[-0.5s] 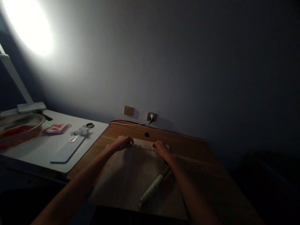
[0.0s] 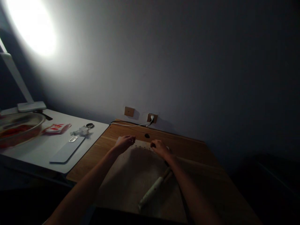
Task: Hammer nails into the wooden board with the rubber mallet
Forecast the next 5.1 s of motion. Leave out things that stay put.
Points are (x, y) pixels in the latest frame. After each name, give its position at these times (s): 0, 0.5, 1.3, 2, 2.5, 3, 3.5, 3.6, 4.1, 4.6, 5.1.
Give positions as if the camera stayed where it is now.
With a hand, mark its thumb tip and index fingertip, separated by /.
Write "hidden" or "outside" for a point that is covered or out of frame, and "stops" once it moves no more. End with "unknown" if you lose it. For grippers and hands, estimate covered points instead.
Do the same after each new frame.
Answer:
square wooden board: (141, 172) (141, 172) (141, 172) (141, 172) (141, 172) (141, 172) (133, 167) (129, 165) (116, 156) (117, 158) (147, 171)
bunch of small metal nails: (143, 148) (142, 147) (140, 144) (145, 151) (147, 157) (144, 163) (148, 163) stops
right hand: (154, 148)/(150, 148) (150, 149)/(146, 150) (145, 146)/(142, 147) (151, 157)/(147, 156) (148, 162)/(145, 158) (173, 193)/(172, 186) (159, 194)/(160, 185) (152, 192)/(152, 182) (131, 184)/(133, 172) (140, 185)/(139, 178) (181, 197)/(180, 195)

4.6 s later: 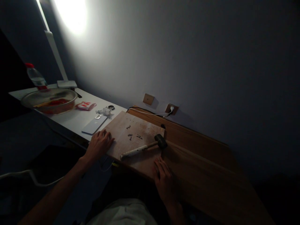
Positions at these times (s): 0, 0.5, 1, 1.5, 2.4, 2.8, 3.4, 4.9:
rubber mallet with black head: (147, 147) (147, 147) (189, 170) (165, 142) (158, 141) (154, 135) (139, 126) (144, 128)
square wooden board: (133, 139) (160, 158) stops
small metal nail: hidden hidden hidden hidden (184, 142) (182, 138) (150, 130) (151, 132)
left hand: (113, 139)/(110, 136) (151, 170)/(150, 157) (175, 175)/(174, 174) (151, 146)/(151, 143) (146, 145)/(145, 146) (144, 140)/(143, 143) (134, 134)/(132, 136) (136, 135)/(133, 136)
right hand: (154, 167)/(153, 161) (194, 188)/(191, 186) (198, 183)/(194, 180) (172, 159)/(170, 160) (184, 143)/(182, 142) (183, 139)/(180, 138) (150, 131)/(149, 129) (150, 131)/(151, 126)

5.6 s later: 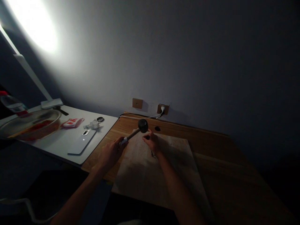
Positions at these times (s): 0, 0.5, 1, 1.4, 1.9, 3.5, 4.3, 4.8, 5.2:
rubber mallet with black head: (133, 134) (133, 136) (133, 138) (132, 138) (128, 139) (134, 140) (138, 138) (138, 140) (135, 136)
left hand: (125, 143)/(125, 142) (126, 144)/(125, 144) (127, 146)/(126, 146) (125, 146)/(125, 147) (123, 147)/(123, 147) (129, 147)/(128, 148) (133, 145)/(131, 144) (132, 146)/(130, 145) (130, 144)/(130, 143)
right hand: (143, 138)/(144, 129) (143, 139)/(143, 130) (144, 139)/(144, 131) (143, 139)/(143, 130) (151, 141)/(150, 136) (148, 138)/(146, 137) (148, 139)/(148, 132) (150, 141)/(147, 131) (158, 155)/(154, 152)

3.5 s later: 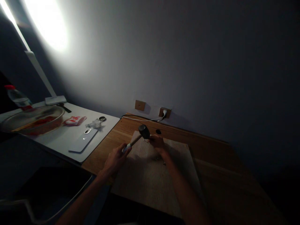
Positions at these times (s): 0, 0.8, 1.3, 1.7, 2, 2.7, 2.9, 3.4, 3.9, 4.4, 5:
small metal nail: hidden hidden hidden hidden (156, 156) (154, 136) (152, 139) stops
right hand: (148, 140)/(147, 139) (149, 141)/(149, 135) (150, 143)/(148, 134) (158, 158)/(155, 155) (159, 160)/(156, 157) (155, 142)/(152, 138) (153, 143)/(151, 139) stops

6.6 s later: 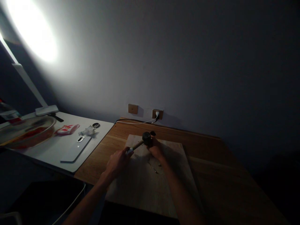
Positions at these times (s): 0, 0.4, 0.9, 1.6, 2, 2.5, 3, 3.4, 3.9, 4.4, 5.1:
small metal nail: hidden hidden (144, 157) (151, 142) (151, 143) (151, 143) (151, 144) (151, 144) (152, 145) (152, 145) hidden
right hand: (147, 145)/(147, 138) (147, 146)/(146, 138) (151, 159)/(144, 158) (152, 143)/(150, 143) (151, 144)/(149, 144) (151, 145)/(150, 144) (152, 145)/(149, 140) (152, 145)/(149, 140) (150, 145)/(151, 137) (150, 147)/(153, 133) (150, 161)/(149, 158)

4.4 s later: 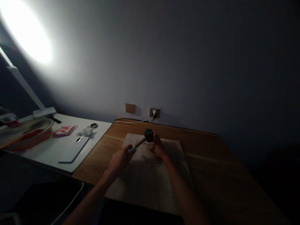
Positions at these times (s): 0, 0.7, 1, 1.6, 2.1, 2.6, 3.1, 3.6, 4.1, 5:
small metal nail: hidden hidden hidden (151, 165) (155, 139) (153, 143) (153, 143) (154, 144) stops
right hand: (147, 145)/(150, 132) (147, 159)/(147, 156) (150, 160)/(147, 160) (154, 166)/(149, 165) (155, 142)/(154, 141) (154, 145)/(153, 144) (154, 145)/(152, 141) (153, 144)/(154, 139) (154, 144)/(154, 139) (156, 148)/(156, 144)

